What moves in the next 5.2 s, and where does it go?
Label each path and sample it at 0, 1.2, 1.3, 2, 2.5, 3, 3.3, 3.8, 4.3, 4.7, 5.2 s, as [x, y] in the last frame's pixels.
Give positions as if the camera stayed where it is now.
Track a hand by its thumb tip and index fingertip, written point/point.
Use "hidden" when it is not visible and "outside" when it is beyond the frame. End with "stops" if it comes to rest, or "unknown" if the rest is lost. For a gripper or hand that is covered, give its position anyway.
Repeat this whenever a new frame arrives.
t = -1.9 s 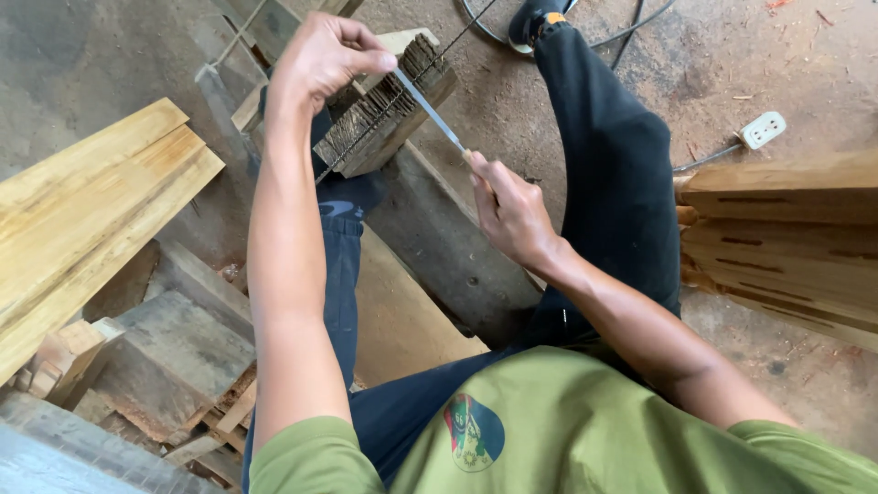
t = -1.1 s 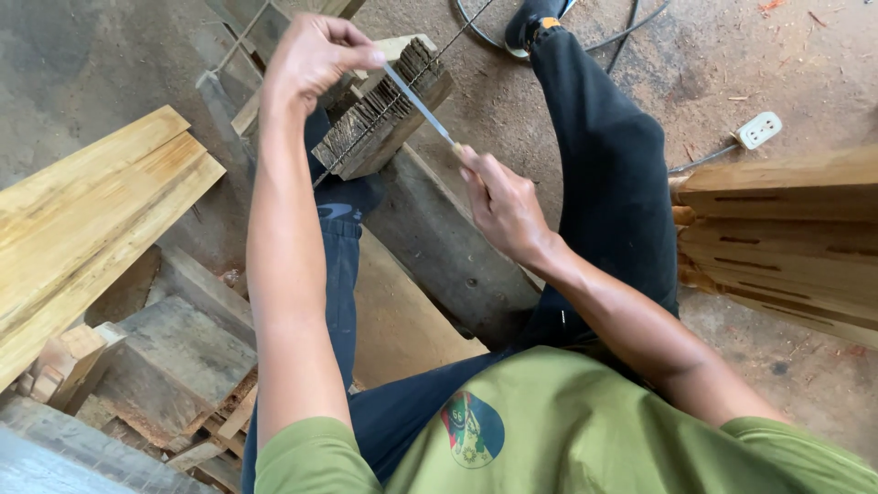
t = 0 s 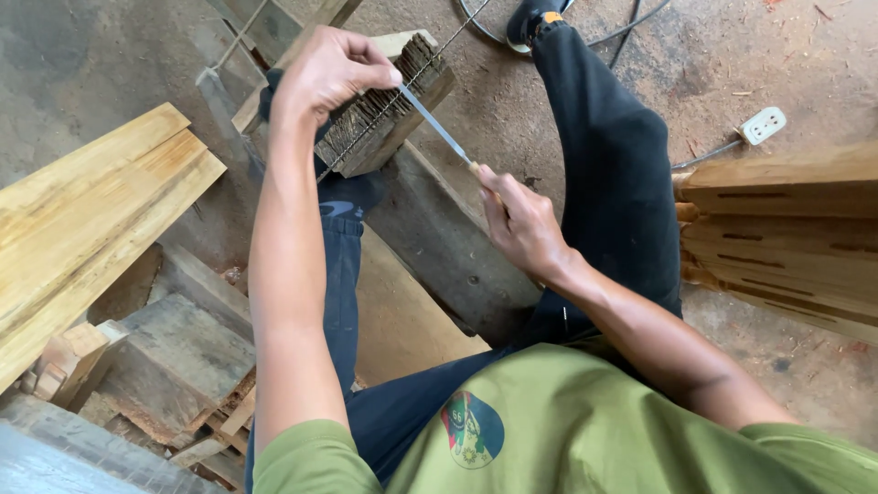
metal file with wooden handle: [443, 133] [442, 136] [431, 122] [418, 116] [416, 112] [398, 90] [441, 140] [400, 96] [434, 139] [404, 107] [415, 114]
left hand: [401, 84]/[392, 73] [398, 85]/[389, 76] [389, 71]/[379, 61] [376, 65]/[369, 56] [374, 58]/[365, 51] [351, 28]/[342, 21] [398, 92]/[392, 81] [357, 43]/[349, 32] [391, 91]/[385, 83] [361, 53]/[353, 44] [367, 60]/[364, 48]
right hand: [485, 193]/[479, 175] [481, 191]/[476, 179] [469, 177]/[461, 159] [454, 172]/[450, 158] [455, 167]/[444, 151] [439, 149]/[433, 137] [482, 200]/[476, 183] [436, 153]/[431, 143] [475, 198]/[467, 178] [439, 159]/[433, 148] [450, 170]/[444, 154]

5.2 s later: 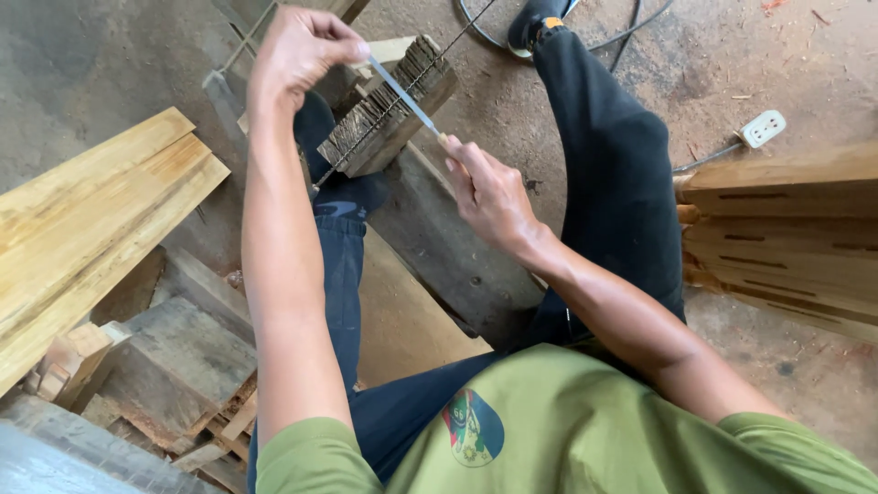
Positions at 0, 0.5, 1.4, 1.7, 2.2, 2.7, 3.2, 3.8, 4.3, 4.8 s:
metal file with wooden handle: [416, 108] [410, 108] [418, 121] [392, 98] [424, 129] [398, 103] [397, 105] [410, 88] [423, 101] [423, 100]
wooden bow saw with thin toothed blade: [348, 8] [348, 8] [348, 8] [348, 8] [348, 8] [348, 8] [301, 50] [341, 1] stops
left hand: [368, 55]/[365, 44] [367, 59]/[361, 48] [375, 75]/[367, 62] [350, 44]/[343, 36] [381, 82]/[374, 70] [354, 45]/[350, 39] [264, 159]/[257, 171] [300, 58]/[306, 47] [378, 41]/[372, 37] [383, 44]/[373, 41]
right hand: [452, 163]/[445, 147] [447, 161]/[439, 148] [458, 176]/[448, 155] [431, 153]/[424, 141] [465, 186]/[456, 166] [433, 156]/[428, 146] [435, 157]/[429, 147] [449, 143]/[441, 130] [463, 153]/[457, 145] [464, 154]/[455, 136]

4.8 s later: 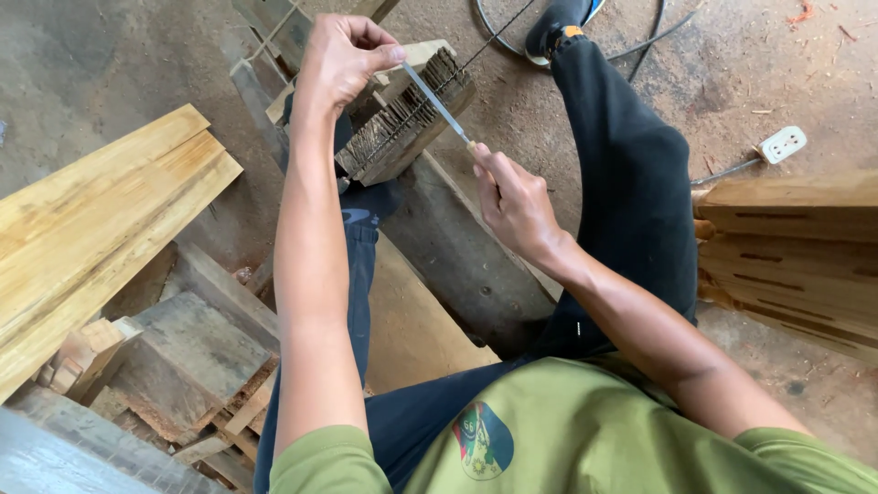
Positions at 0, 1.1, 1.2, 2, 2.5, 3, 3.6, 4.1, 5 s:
metal file with wooden handle: [444, 114] [444, 113] [437, 104] [469, 146] [427, 94] [468, 147] [424, 95] [467, 151] [446, 131]
left hand: [407, 56]/[397, 53] [405, 57]/[398, 53] [399, 47]/[391, 43] [431, 91]/[423, 90] [380, 31]/[369, 30] [428, 94]/[421, 90] [378, 34]/[372, 29] [425, 99]/[419, 91] [403, 78]/[398, 69]
right hand: [484, 170]/[475, 152] [485, 168]/[474, 153] [471, 161]/[464, 138] [508, 204]/[504, 190] [462, 146]/[459, 137] [506, 208]/[503, 192] [457, 150]/[453, 137] [505, 210]/[500, 193] [481, 189]/[475, 169]

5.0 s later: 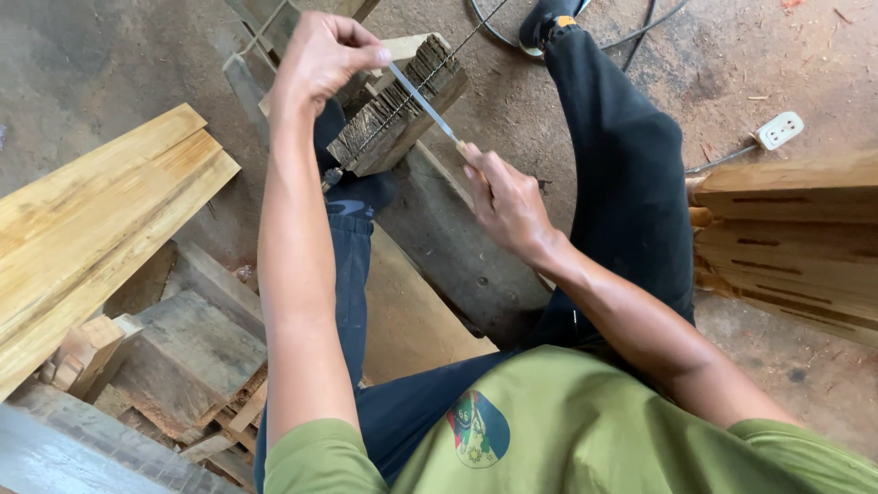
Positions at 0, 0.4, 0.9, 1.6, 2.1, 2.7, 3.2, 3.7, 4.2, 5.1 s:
metal file with wooden handle: [434, 114] [423, 102] [413, 88] [419, 100] [431, 121] [406, 94] [444, 135] [417, 105] [424, 121] [404, 95]
left hand: [389, 62]/[383, 53] [380, 47]/[373, 39] [368, 33]/[362, 23] [378, 47]/[371, 39] [387, 71]/[380, 60] [363, 40]/[357, 33] [403, 85]/[392, 75] [377, 53]/[367, 45] [382, 72]/[373, 60] [352, 34]/[344, 30]
right hand: [470, 171]/[463, 151] [463, 155]/[452, 132] [452, 147]/[446, 129] [456, 157]/[448, 136] [467, 176]/[461, 152] [445, 150]/[438, 137] [484, 192]/[476, 171] [452, 160]/[447, 146] [462, 176]/[455, 157] [445, 150]/[438, 136]

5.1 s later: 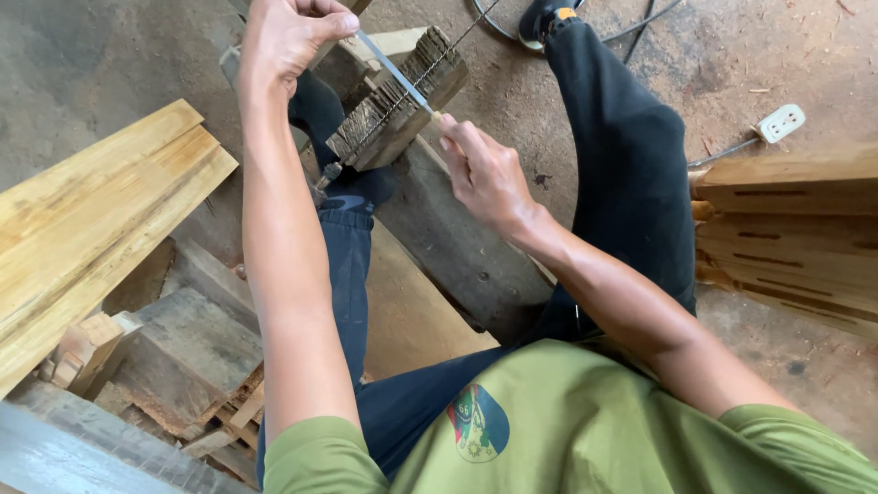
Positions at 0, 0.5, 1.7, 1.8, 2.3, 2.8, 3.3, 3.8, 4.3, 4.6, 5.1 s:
metal file with wooden handle: [407, 86] [440, 123] [441, 134] [448, 144] [401, 93] [428, 121] [415, 106] [401, 99] [404, 93] [410, 95] [443, 135]
wooden bow saw with thin toothed blade: [354, 4] [354, 4] [354, 4] [354, 4] [354, 4] [354, 4] [354, 4] [299, 61] [329, 23] stops
left hand: [355, 24]/[347, 20] [398, 73]/[389, 64] [397, 86]/[391, 74] [405, 91]/[398, 88] [355, 37]/[348, 31] [385, 72]/[377, 61] [375, 49]/[367, 44] [273, 153]/[305, 161] [280, 125]/[245, 101] [365, 42]/[363, 32] [397, 89]/[392, 82]
right hand: [449, 142]/[442, 128] [479, 176]/[470, 157] [481, 189]/[472, 169] [488, 199]/[484, 186] [437, 146]/[430, 131] [465, 176]/[456, 155] [450, 160]/[446, 150] [439, 152]/[432, 144] [454, 151]/[443, 140] [452, 152]/[448, 143] [486, 191]/[478, 174]

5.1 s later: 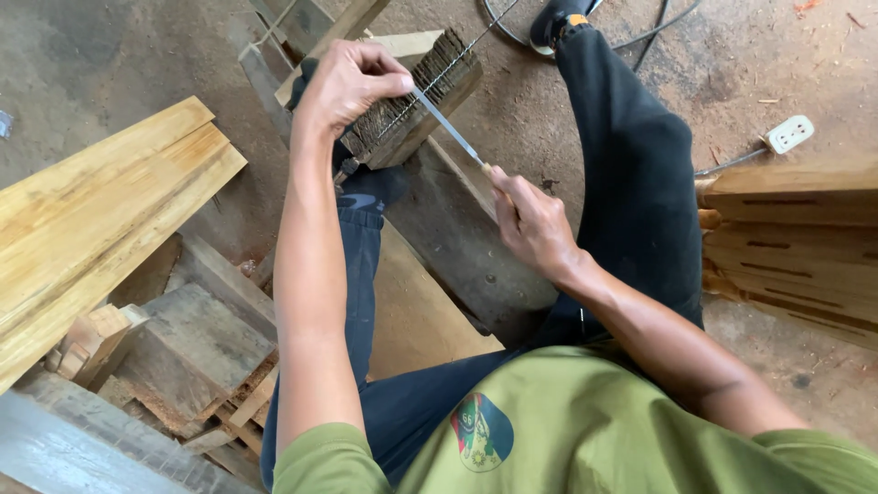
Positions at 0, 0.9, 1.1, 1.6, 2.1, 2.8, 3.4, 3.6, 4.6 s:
metal file with wooden handle: [457, 136] [425, 100] [450, 132] [424, 107] [419, 103] [413, 100] [454, 144] [438, 128] [445, 147]
left hand: [413, 90]/[408, 83] [380, 45]/[378, 34] [405, 84]/[401, 72] [380, 54]/[379, 46] [374, 52]/[374, 40] [368, 47]/[365, 40] [410, 94]/[407, 86] [398, 80]/[393, 67] [404, 100]/[399, 92]
right hand: [498, 192]/[491, 175] [463, 156]/[458, 143] [489, 186]/[480, 167] [459, 160]/[452, 145] [460, 159]/[454, 147] [450, 156]/[441, 135] [490, 200]/[484, 184] [476, 183]/[468, 165] [484, 203]/[477, 190]

